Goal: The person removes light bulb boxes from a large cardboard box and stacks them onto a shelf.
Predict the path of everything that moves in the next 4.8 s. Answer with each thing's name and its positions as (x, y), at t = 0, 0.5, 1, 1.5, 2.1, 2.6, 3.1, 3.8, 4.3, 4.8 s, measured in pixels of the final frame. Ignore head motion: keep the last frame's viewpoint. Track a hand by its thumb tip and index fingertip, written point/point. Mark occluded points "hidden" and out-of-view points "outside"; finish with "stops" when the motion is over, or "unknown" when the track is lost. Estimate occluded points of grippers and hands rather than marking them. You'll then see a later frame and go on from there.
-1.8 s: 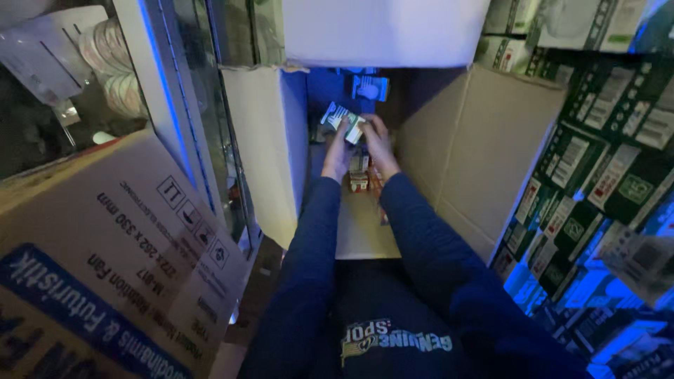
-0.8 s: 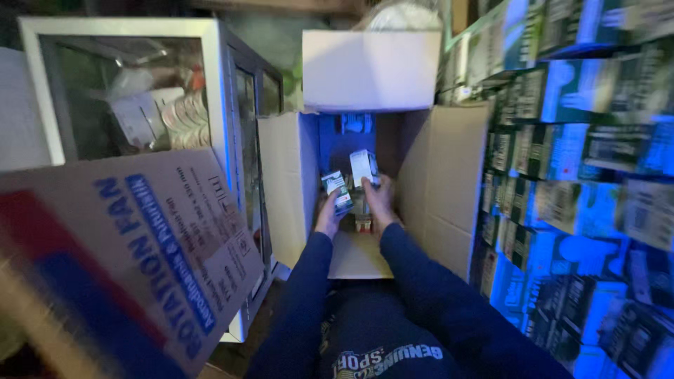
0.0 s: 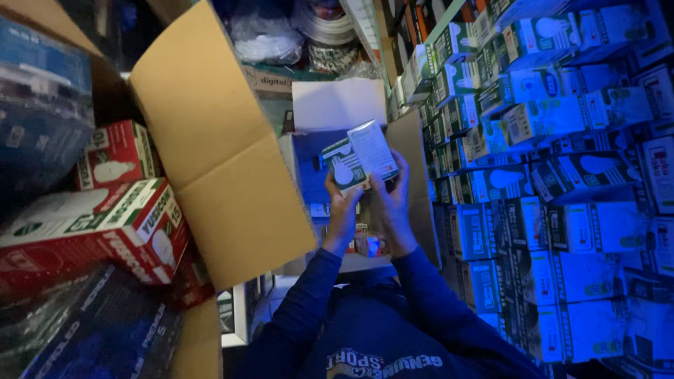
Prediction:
green and white light bulb box: (344, 166) (369, 158) (350, 156) (300, 147) (283, 229) (215, 264) (205, 270) (195, 283) (184, 283) (201, 283)
green and white light bulb box: (373, 151) (410, 134) (390, 130) (358, 137) (277, 180) (216, 211) (219, 216) (231, 218) (246, 210) (246, 200)
left hand: (358, 187)/(337, 166) (385, 190)/(349, 157) (368, 203)/(329, 176) (299, 189)/(279, 164) (253, 223)/(243, 203) (186, 249)/(188, 236) (181, 253)/(155, 227) (178, 267)/(154, 229) (178, 274)/(158, 240) (178, 273)/(162, 226)
right hand: (374, 176)/(391, 153) (397, 181)/(427, 151) (376, 178)/(397, 150) (325, 181)/(349, 156) (275, 223)/(275, 176) (222, 256)/(213, 202) (226, 256)/(216, 204) (234, 264)/(232, 206) (246, 260)/(247, 202) (247, 242)/(250, 198)

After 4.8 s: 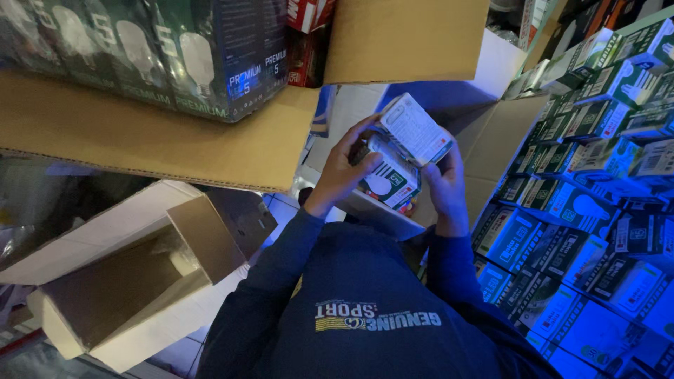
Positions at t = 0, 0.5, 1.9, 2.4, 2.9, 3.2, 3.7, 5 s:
green and white light bulb box: (386, 175) (377, 159) (376, 170) (380, 171) (420, 168) (476, 165) (565, 149) (647, 134)
green and white light bulb box: (415, 131) (428, 126) (407, 141) (404, 137) (445, 150) (503, 168) (556, 182) (555, 201)
left hand: (379, 157)/(376, 117) (377, 158)/(374, 117) (378, 147)/(374, 121) (375, 142)/(372, 120) (417, 142)/(420, 123) (447, 153)/(445, 110) (511, 176)/(518, 126) (576, 138)/(578, 106)
right hand: (425, 161)/(433, 129) (472, 149)/(434, 129) (404, 179)/(445, 127) (403, 174)/(447, 122) (438, 184)/(473, 155) (478, 197)/(522, 188) (528, 206)/(549, 200) (519, 209)/(557, 211)

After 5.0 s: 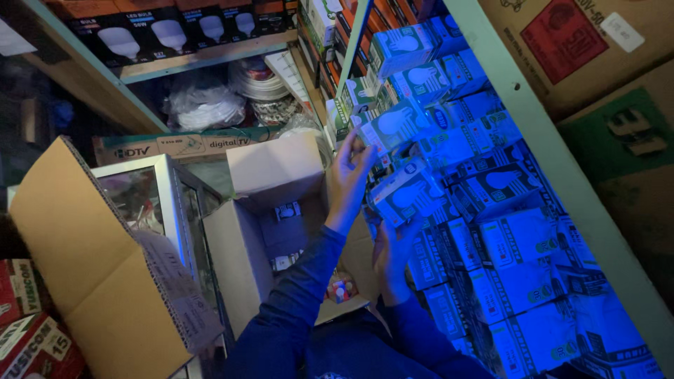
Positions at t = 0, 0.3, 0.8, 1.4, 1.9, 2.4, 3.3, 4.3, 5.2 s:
green and white light bulb box: (394, 127) (410, 115) (410, 108) (447, 100) stops
green and white light bulb box: (405, 195) (405, 195) (408, 192) (407, 195) (391, 173) (391, 147) (427, 143) stops
left hand: (371, 152)/(358, 129) (387, 137)/(366, 117) (383, 138)/(380, 124) (372, 144)/(390, 126) (377, 190)/(368, 151) (386, 160)/(369, 126) (410, 149)/(388, 115) (369, 186)/(362, 163) (340, 283)/(334, 277)
right hand: (386, 223)/(416, 197) (385, 214)/(409, 193) (391, 207)/(416, 185) (393, 207)/(421, 187) (372, 191)/(387, 182) (375, 198)/(393, 176) (381, 200)/(396, 181) (388, 220)/(394, 200) (354, 258)/(355, 257)

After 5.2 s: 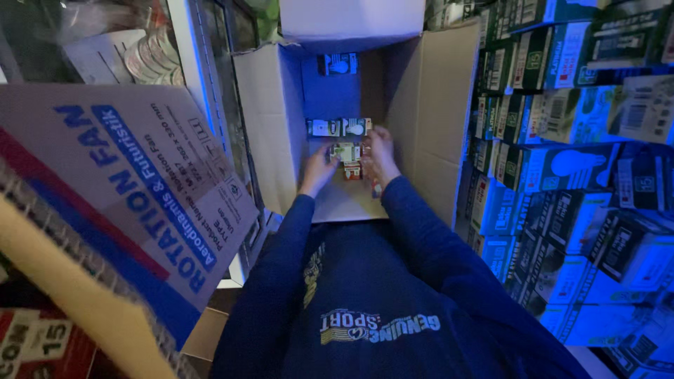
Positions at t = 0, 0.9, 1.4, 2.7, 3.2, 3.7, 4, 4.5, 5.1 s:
green and white light bulb box: (357, 126) (332, 156) hidden (367, 121) (385, 153) (382, 169) (420, 169) (505, 202) (408, 232)
green and white light bulb box: (338, 64) hidden hidden (342, 91) (324, 216) (317, 231) (367, 220) outside (270, 316)
left hand: (339, 156)/(332, 143) (323, 170)/(302, 174) (298, 168)/(289, 168) (308, 91)/(305, 73) (323, 150)/(307, 91) (310, 143)/(300, 89) (332, 142)/(344, 98) (387, 252)/(399, 157) (354, 212)/(349, 130)
right hand: (368, 127)/(372, 122) (336, 167)/(336, 160) (310, 159)/(314, 149) (367, 111)/(379, 63) (460, 93)/(394, 67) (491, 137)/(435, 80) (422, 222)/(474, 139) (434, 231)/(526, 161) (367, 255)/(508, 217)

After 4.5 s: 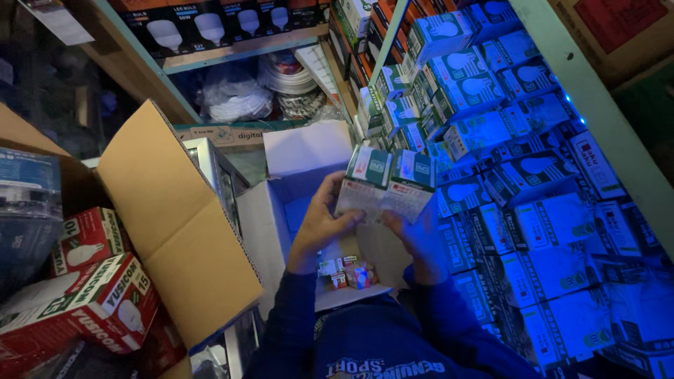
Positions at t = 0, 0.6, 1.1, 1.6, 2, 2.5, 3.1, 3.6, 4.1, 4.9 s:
green and white light bulb box: (408, 186) (361, 175) (366, 184) (369, 175) (360, 168) (364, 167) (367, 173) (386, 176) (385, 172) (375, 174)
green and white light bulb box: (363, 181) (321, 166) (319, 180) (344, 204) (348, 201) (353, 199) (354, 209) (356, 216) (361, 215) (377, 216)
left hand: (362, 214)/(356, 176) (343, 203)/(334, 170) (338, 211)/(309, 140) (346, 206)/(331, 153) (340, 197)/(324, 148) (340, 204)/(327, 152) (345, 209)/(325, 153) (352, 216)/(341, 177) (354, 216)/(335, 163) (359, 204)/(341, 167)
right hand: (386, 213)/(411, 175) (352, 212)/(388, 157) (363, 221)/(392, 170) (377, 210)/(403, 152) (376, 204)/(400, 146) (385, 196)/(406, 143) (384, 199)/(396, 152) (426, 182)/(412, 171) (397, 202)/(414, 165) (387, 229)/(407, 188)

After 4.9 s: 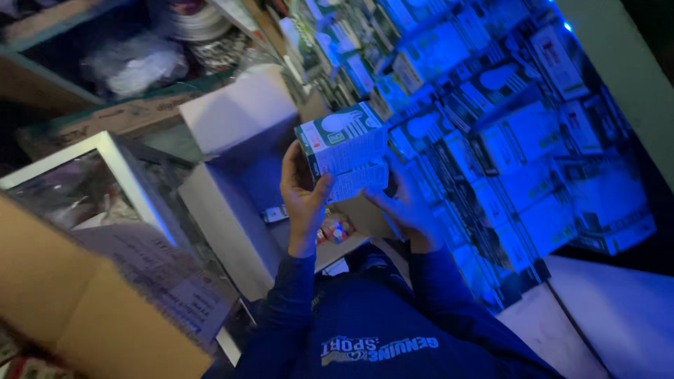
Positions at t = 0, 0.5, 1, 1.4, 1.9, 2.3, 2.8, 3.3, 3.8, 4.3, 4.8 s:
green and white light bulb box: (340, 138) (382, 143) (409, 146) (411, 136) (414, 135) (423, 136) (434, 127) (431, 132) (408, 144) (408, 179) (408, 179)
green and white light bulb box: (353, 180) (391, 175) (413, 184) (414, 202) (411, 200) (416, 207) (437, 218) (427, 221) (414, 215) (367, 224) (300, 240)
left hand: (330, 174)/(303, 139) (374, 178)/(346, 146) (392, 177)/(371, 140) (396, 166)/(378, 133) (401, 165)/(370, 127) (406, 149)/(397, 126) (460, 145)/(448, 121) (450, 145)/(448, 108) (385, 166)/(372, 153) (320, 223)/(328, 206) (289, 257)/(273, 229)
right hand: (366, 191)/(378, 143) (392, 186)/(414, 154) (424, 184)/(432, 171) (430, 213)/(437, 191) (427, 209)/(436, 184) (431, 215)/(438, 196) (456, 235)/(460, 212) (444, 234)/(450, 219) (433, 227)/(435, 208) (382, 240)/(396, 207) (313, 252)/(320, 214)

